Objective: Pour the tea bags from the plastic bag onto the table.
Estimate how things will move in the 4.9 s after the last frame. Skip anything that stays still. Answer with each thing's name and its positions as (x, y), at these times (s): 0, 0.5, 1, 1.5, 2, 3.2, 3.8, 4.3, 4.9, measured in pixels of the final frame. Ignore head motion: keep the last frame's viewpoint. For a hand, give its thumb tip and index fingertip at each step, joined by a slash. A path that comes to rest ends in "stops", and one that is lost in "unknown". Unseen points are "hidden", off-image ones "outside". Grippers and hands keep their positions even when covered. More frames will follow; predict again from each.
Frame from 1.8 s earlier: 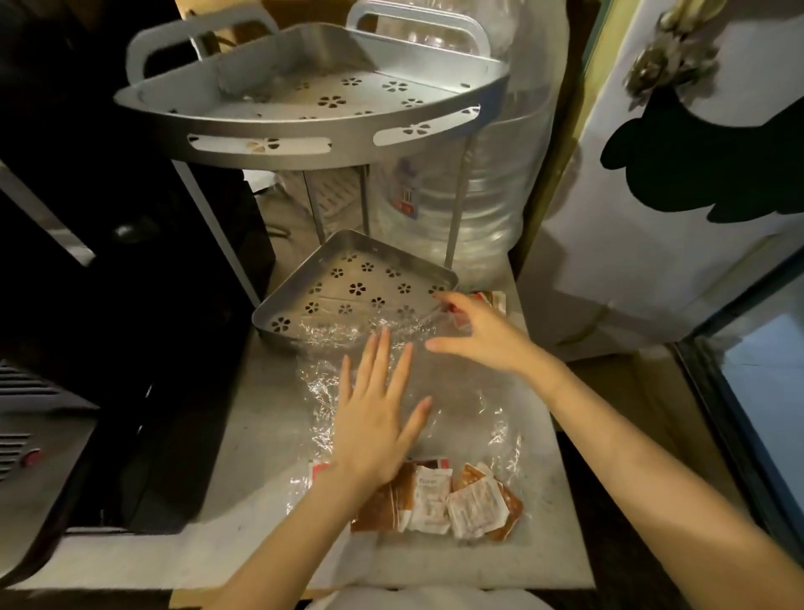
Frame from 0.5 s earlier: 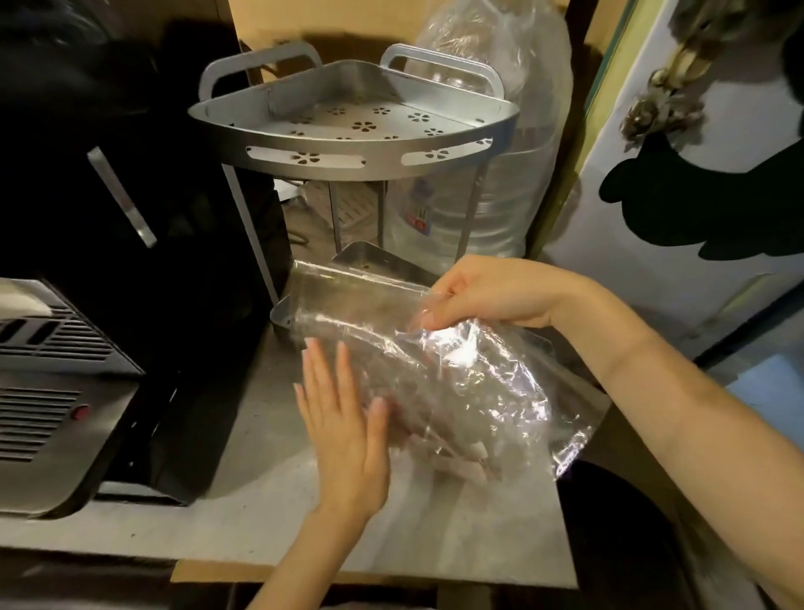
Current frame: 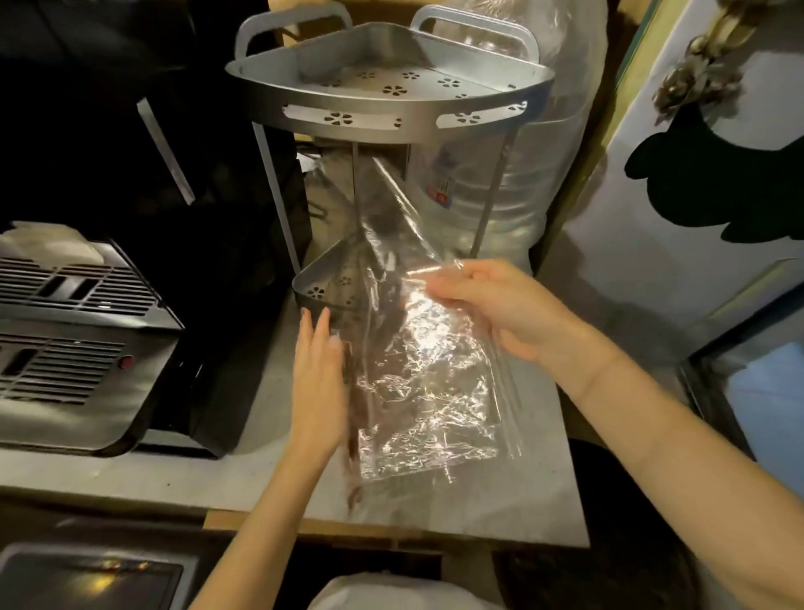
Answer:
clear plastic bag for brown and white tea bags: (421, 365) (436, 420) (440, 429) (448, 427) (452, 431) (479, 424) (453, 424) (429, 431) (422, 438)
left hand: (343, 342)/(327, 307) (417, 388)/(399, 347) (421, 390)/(403, 350) (453, 349)/(444, 311) (453, 357)/(441, 321) (471, 373)/(453, 331) (434, 337)/(435, 303) (371, 454)/(322, 423) (351, 441)/(335, 422)
right hand: (427, 290)/(416, 290) (491, 392)/(496, 397) (493, 392)/(519, 356) (460, 324)/(461, 290) (467, 324)/(465, 319) (575, 353)/(564, 348) (538, 329)/(553, 283) (364, 394)/(342, 330) (377, 394)/(362, 339)

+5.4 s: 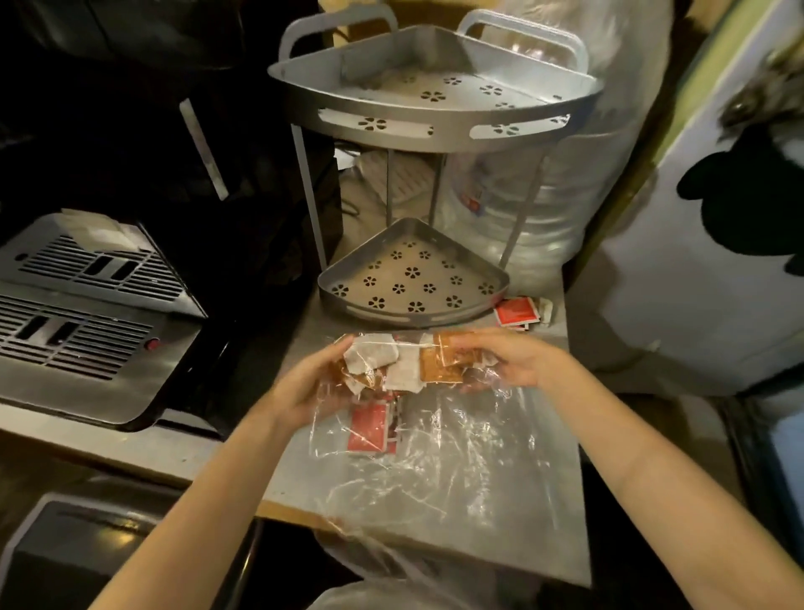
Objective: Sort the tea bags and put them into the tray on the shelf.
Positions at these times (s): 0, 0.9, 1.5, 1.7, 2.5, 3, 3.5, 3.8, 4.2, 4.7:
clear plastic bag for brown and white tea bags: (427, 459) (521, 81) hidden hidden outside outside outside outside outside outside
bunch of brown and white tea bags: (404, 362) outside hidden outside outside outside (464, 48) (465, 47) outside (448, 22)
left hand: (358, 344)/(374, 346) outside unknown
right hand: (446, 351)/(439, 350) outside unknown

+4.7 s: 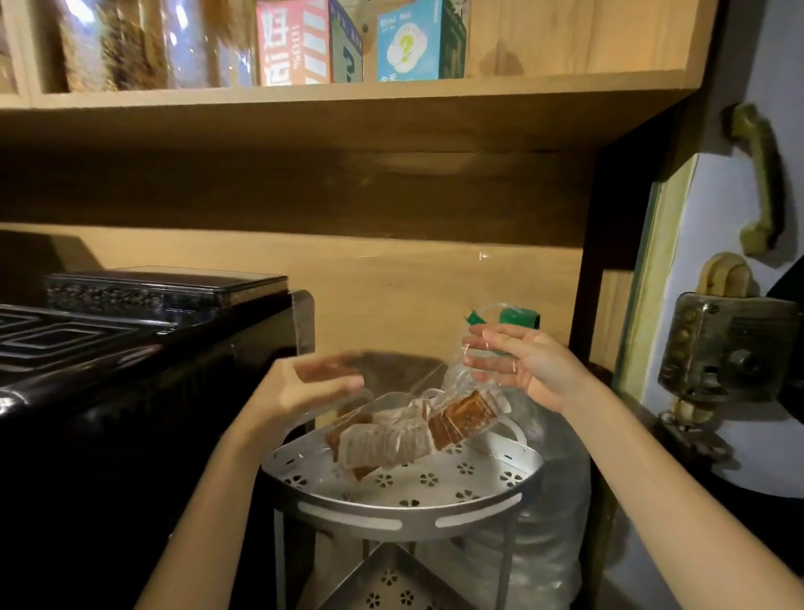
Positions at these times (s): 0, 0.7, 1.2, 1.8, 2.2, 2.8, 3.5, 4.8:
clear plastic bag for brown and white tea bags: (408, 365) (429, 331) (441, 266) (472, 246) (525, 301) (518, 472) (550, 485) outside
bunch of brown and white tea bags: (408, 433) (410, 416) (381, 468) stops
left hand: (370, 391)/(361, 356) (358, 358)/(361, 357) (359, 275)/(356, 271) (368, 214)/(372, 207) (444, 278)/(393, 222) (408, 351)/(403, 318) (475, 379)/(314, 209) outside
right hand: (480, 335)/(467, 330) (500, 355)/(489, 348) (518, 290)/(513, 288) (597, 254)/(575, 258) (673, 282)/(695, 241) (665, 425)/(649, 385) (627, 451)/(607, 448) outside

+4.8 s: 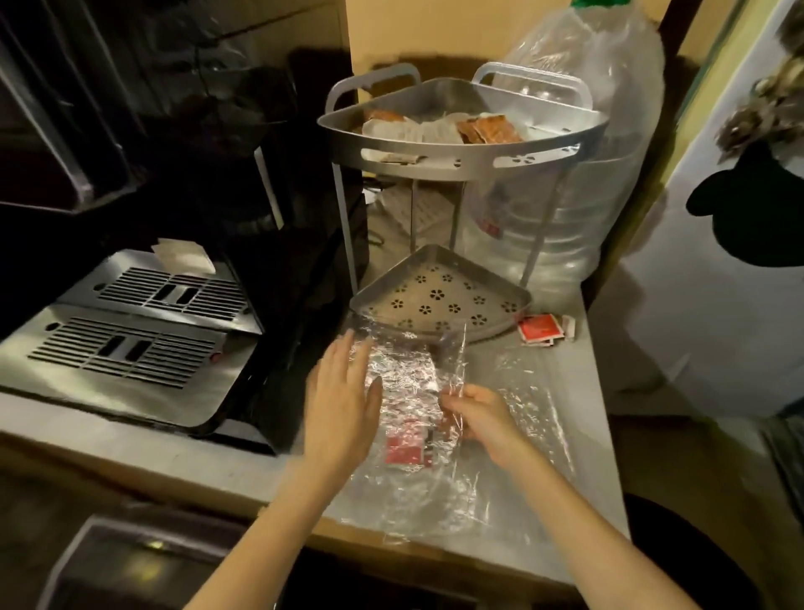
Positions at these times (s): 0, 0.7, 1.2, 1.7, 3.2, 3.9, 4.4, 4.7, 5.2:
clear plastic bag for brown and white tea bags: (404, 402) (354, 429) (368, 420) stops
left hand: (378, 377)/(363, 335) (406, 407)/(389, 371) (462, 406)/(441, 361) (445, 401)/(433, 362) (422, 387)/(398, 344) (497, 392)/(478, 355) (502, 397)/(481, 355) (503, 399)/(482, 355) (502, 406)/(480, 359)
right hand: (436, 398)/(436, 403) (478, 399)/(469, 391) (526, 404)/(557, 390) (527, 382)/(519, 381) (537, 420)/(562, 381) (501, 360)/(491, 343) (522, 355)/(516, 354) (574, 348)/(571, 346) (597, 388)/(615, 367)

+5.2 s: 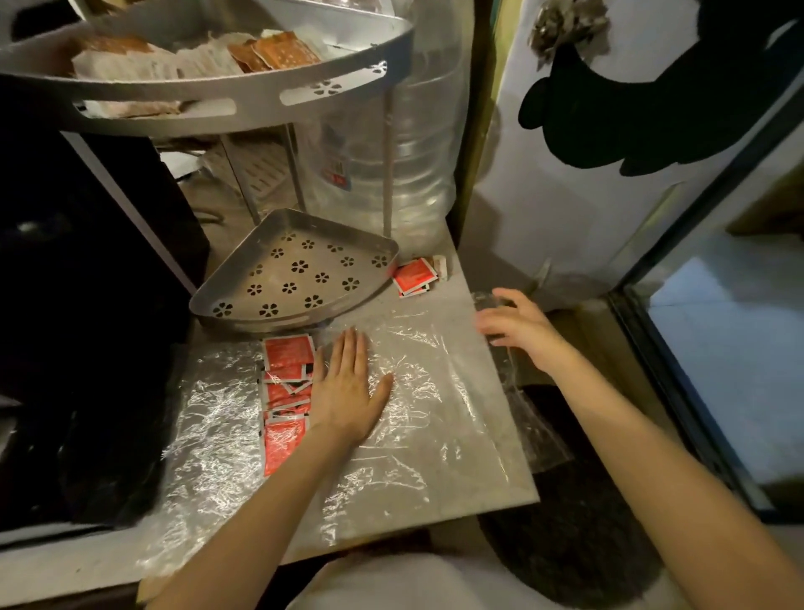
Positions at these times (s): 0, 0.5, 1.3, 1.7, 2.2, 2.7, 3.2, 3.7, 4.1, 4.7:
clear plastic bag of red tea bags: (383, 415) (380, 415) (359, 406) (357, 408) (371, 411) (385, 401) (394, 392) (396, 383) (379, 295) (263, 73)
left hand: (391, 370)/(359, 327) (392, 365)/(361, 327) (293, 429)/(264, 424) (303, 442)/(277, 444) (306, 429)/(274, 419) (314, 377)/(323, 356) (199, 313)/(309, 320) (341, 334)/(344, 334) (311, 215)/(304, 193) (214, 94)/(219, 23)
right hand: (474, 324)/(487, 297) (501, 332)/(508, 298) (291, 365)/(274, 348) (294, 375)/(289, 345) (318, 384)/(311, 334) (365, 331)/(354, 319) (383, 314)/(382, 306) (384, 306)/(378, 301) (384, 206)/(362, 175) (331, 136)/(291, 28)

